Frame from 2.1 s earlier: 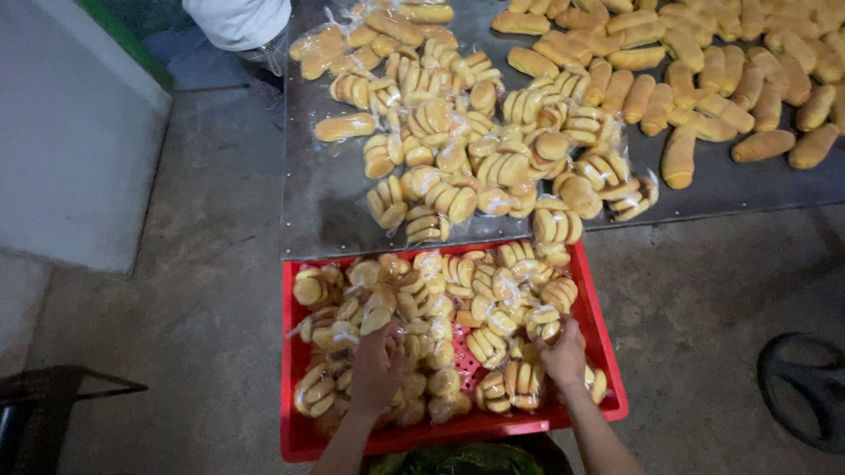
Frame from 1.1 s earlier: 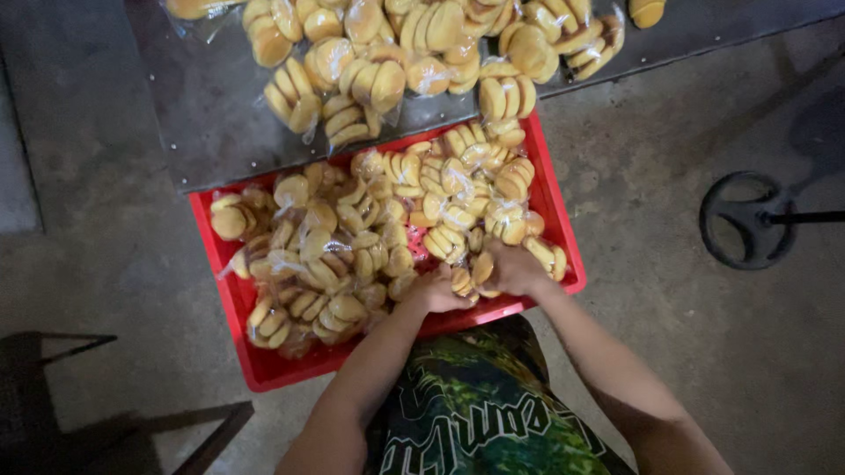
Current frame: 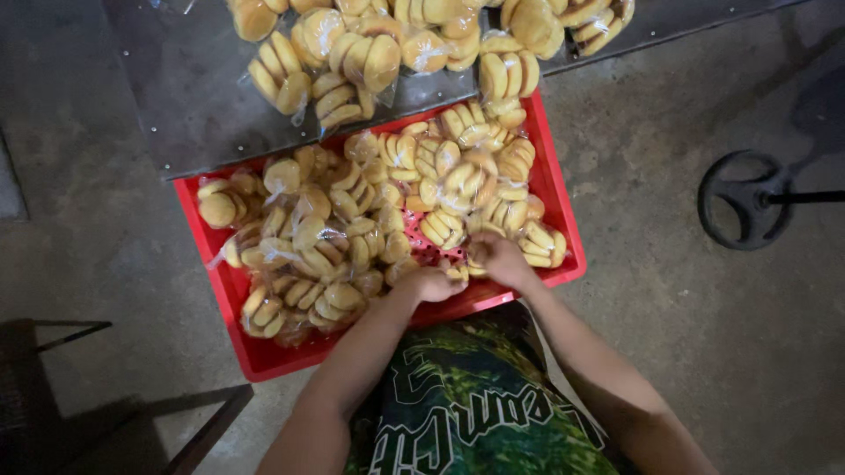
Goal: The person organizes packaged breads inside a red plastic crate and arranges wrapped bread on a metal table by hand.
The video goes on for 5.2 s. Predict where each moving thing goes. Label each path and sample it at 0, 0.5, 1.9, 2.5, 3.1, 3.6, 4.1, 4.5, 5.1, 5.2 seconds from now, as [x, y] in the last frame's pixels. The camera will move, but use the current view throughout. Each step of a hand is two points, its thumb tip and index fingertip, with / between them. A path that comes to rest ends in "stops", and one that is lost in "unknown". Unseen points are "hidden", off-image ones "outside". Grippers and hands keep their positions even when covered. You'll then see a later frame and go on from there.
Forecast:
clear bag of round buns: [454, 272] [457, 277] [440, 276] hidden hidden [413, 286] [413, 286] [413, 286] [413, 286] hidden
clear bag of round buns: [442, 228] [464, 230] [440, 245] [445, 257] [425, 260] [409, 262] [409, 262] [409, 262] [409, 262] hidden
clear bag of round buns: hidden hidden hidden hidden [508, 136] [508, 136] [508, 136] [498, 145] [474, 195] [434, 251]
left hand: [465, 285]/[443, 259] [465, 260]/[434, 218] [449, 274]/[434, 254] [453, 280]/[445, 252] [448, 278]/[443, 259] [443, 209]/[426, 196] [443, 224]/[443, 199] [419, 250]/[441, 204] [428, 239]/[434, 206] [430, 225]/[433, 202]
right hand: [469, 251]/[466, 238] [474, 267]/[484, 249] [452, 249]/[447, 224] [496, 161]/[512, 126] [453, 210]/[457, 194] [443, 250]/[438, 231] [449, 265]/[450, 236] [480, 204]/[498, 162] [484, 230]/[491, 205] [449, 269]/[444, 252]

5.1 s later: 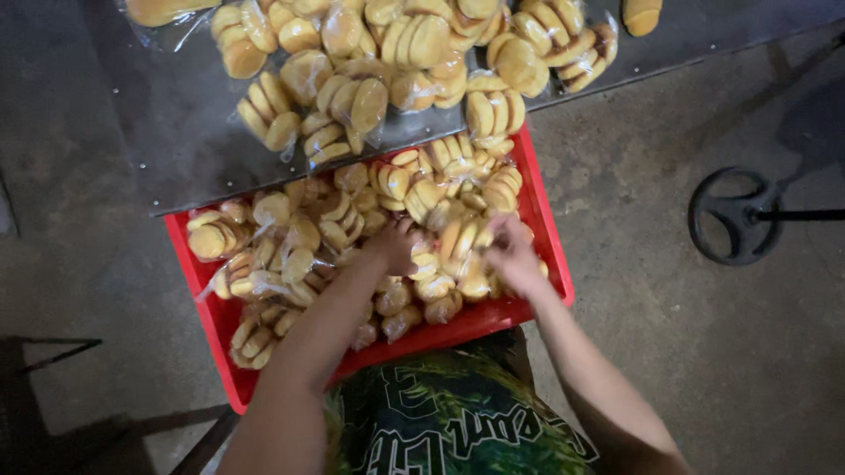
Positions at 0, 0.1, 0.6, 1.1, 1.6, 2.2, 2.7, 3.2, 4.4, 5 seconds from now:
clear bag of round buns: [463, 237] [424, 293] [412, 310] stops
clear bag of round buns: [425, 198] [425, 198] [429, 213] [416, 286] [400, 278] stops
clear bag of round buns: hidden hidden hidden [462, 201] [448, 189] [446, 220] [469, 285] stops
left hand: [420, 264]/[424, 229] [422, 251]/[423, 226] [404, 202]/[404, 190] [399, 227]/[405, 196] [401, 222]/[401, 199] [418, 219]/[403, 188] [415, 201]/[409, 196] [413, 199]/[404, 175] [411, 231]/[410, 206] [383, 277]/[370, 253]
right hand: [477, 256]/[483, 231] [442, 298]/[437, 281] [435, 233]/[444, 202] [449, 239]/[443, 224] [435, 207]/[426, 188] [464, 237]/[444, 202] [443, 213]/[444, 176] [513, 272]/[515, 241] [419, 191]/[429, 176] [439, 165]/[427, 157]

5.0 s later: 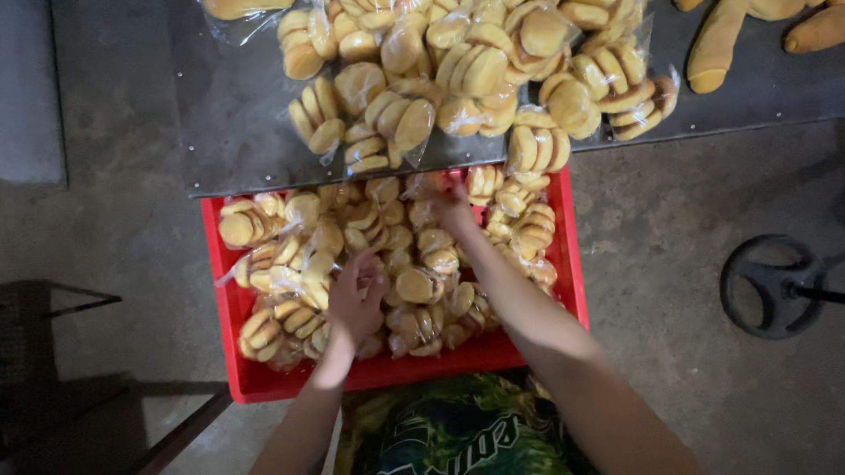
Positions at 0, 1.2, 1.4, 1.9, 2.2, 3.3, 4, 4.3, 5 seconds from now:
clear bag of round buns: [519, 297] [519, 297] [519, 297] [504, 305] [494, 319] hidden [501, 313] [530, 297] [494, 289]
clear bag of round buns: hidden [460, 327] [460, 327] [460, 327] [460, 327] [467, 308] [420, 327] hidden hidden
clear bag of round buns: hidden hidden hidden [466, 295] [466, 295] [466, 295] [466, 295] [451, 287] [469, 327]
left hand: [379, 276]/[370, 250] [409, 351]/[409, 332] [418, 354]/[419, 331] [414, 360]/[417, 345] [416, 358]/[419, 341] [461, 324]/[464, 291] [385, 340]/[383, 292] [447, 295]/[460, 268] [461, 328]/[455, 305]
right hand: [452, 180]/[441, 171] [454, 277]/[467, 254] [470, 287]/[493, 259] [500, 319]/[504, 296] [481, 316]/[495, 290] [487, 320]/[486, 298] [497, 303]/[508, 272] [552, 293]/[545, 261] [488, 304]/[508, 268]

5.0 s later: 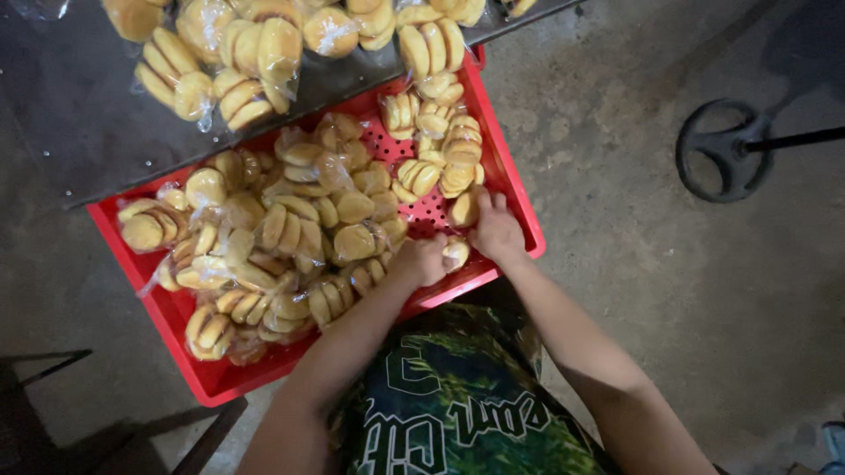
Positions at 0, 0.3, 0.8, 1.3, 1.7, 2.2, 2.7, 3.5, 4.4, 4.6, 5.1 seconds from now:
clear bag of round buns: [465, 208] [441, 224] [419, 246] [422, 251] [406, 222] stops
clear bag of round buns: [454, 255] [449, 260] [436, 252] [422, 245] stops
clear bag of round buns: [416, 179] [416, 179] [407, 191] [420, 216] [421, 216] [413, 223] [409, 210] hidden hidden hidden hidden
clear bag of round buns: [462, 142] [462, 142] [462, 142] [462, 142] [462, 142] [462, 142] [462, 142] [413, 179] [438, 201] [436, 179] [421, 155]
clear bag of round buns: [457, 175] [457, 175] [457, 175] [457, 175] [445, 206] [445, 218] [458, 228] hidden [428, 189] stops
left hand: [453, 263]/[442, 244] [443, 262]/[437, 248] [411, 209]/[404, 176] [437, 203]/[410, 217] [431, 234]/[414, 199] [403, 231]/[416, 207] [415, 224]/[414, 192] [394, 188]/[375, 166] [387, 218]/[391, 182] [385, 212]/[394, 173] [389, 133]/[374, 112]
right hand: [473, 232]/[483, 191] [453, 241]/[459, 213] [416, 261]/[420, 230] [424, 254]/[436, 228] [461, 238]/[461, 213] [451, 231]/[466, 196] [452, 240]/[457, 215] [415, 221]/[421, 186] [406, 264]/[421, 239] [412, 211]/[416, 190] [415, 175]/[423, 147]

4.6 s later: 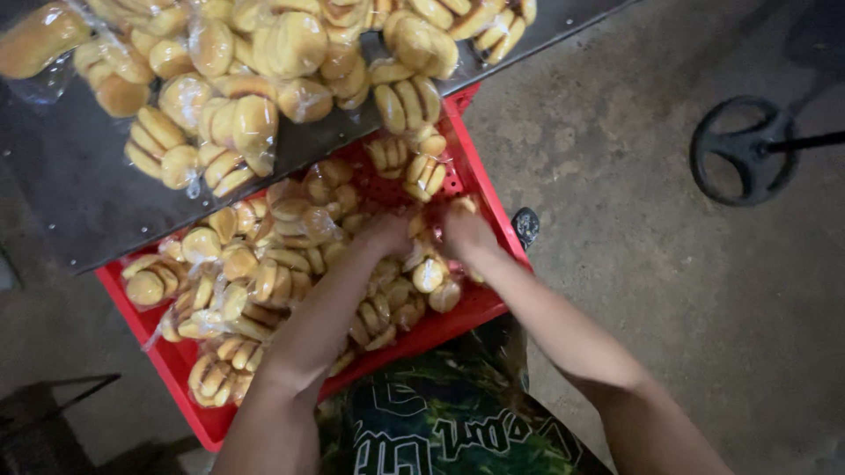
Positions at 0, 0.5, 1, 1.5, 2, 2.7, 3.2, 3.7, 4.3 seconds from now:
clear bag of round buns: [461, 211] [446, 186] [456, 187] [434, 195] [409, 204] stops
clear bag of round buns: [387, 154] [387, 154] [381, 151] [375, 147] [387, 153] [397, 163] hidden hidden [381, 191]
clear bag of round buns: [424, 177] [424, 177] [424, 177] [420, 158] [416, 144] [442, 184] [419, 135] [392, 130] [366, 166]
left hand: [408, 244]/[418, 202] [413, 160]/[398, 138] [407, 183]/[413, 151] [410, 193]/[397, 175] [396, 172]/[374, 137] [406, 175]/[399, 143] [412, 177]/[403, 159] [407, 174]/[395, 158] [382, 182]/[369, 155]
right hand: [436, 244]/[440, 221] [439, 205]/[448, 176] [451, 205]/[470, 179] [389, 152]/[390, 125] [431, 149]/[430, 126] [433, 194]/[446, 184] [416, 161]/[433, 128] [387, 139]/[404, 123] [409, 166]/[411, 156]

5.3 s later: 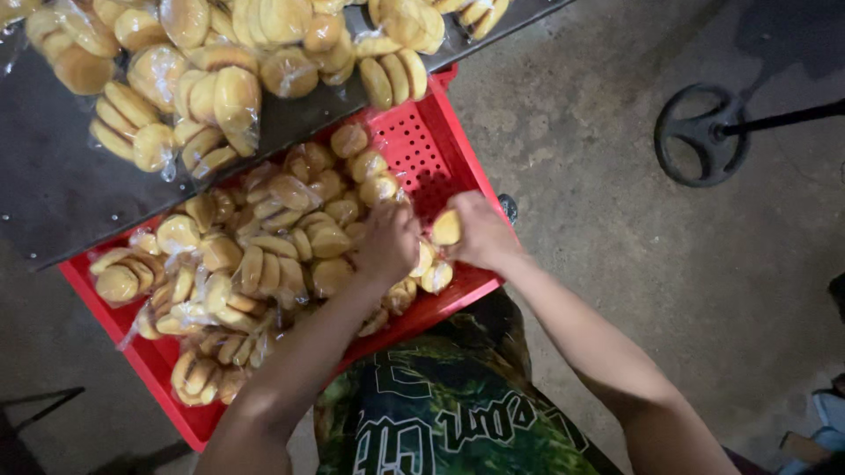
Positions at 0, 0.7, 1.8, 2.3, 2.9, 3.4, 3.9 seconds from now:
clear bag of round buns: [446, 227] [480, 209] [485, 201] stops
clear bag of round buns: [321, 237] [321, 237] [357, 208] [491, 231] [483, 199] [470, 181] [458, 163]
clear bag of round buns: [269, 270] [269, 270] [292, 227] [401, 191] [490, 153] [448, 154] [443, 137]
clear bag of round buns: hidden [294, 185] [294, 185] [294, 185] [294, 185] [294, 185] [194, 104]
left hand: [415, 234]/[416, 223] [482, 254]/[480, 236] [323, 216]/[283, 200] [412, 220]/[394, 177] [471, 213]/[474, 175] [363, 273]/[364, 255] [252, 246]/[210, 237]
right hand: [449, 258]/[454, 210] [503, 218]/[499, 187] [364, 236]/[362, 194] [518, 241]/[502, 198] [507, 183]/[507, 143] [438, 177]/[436, 145] [300, 165]/[308, 127]

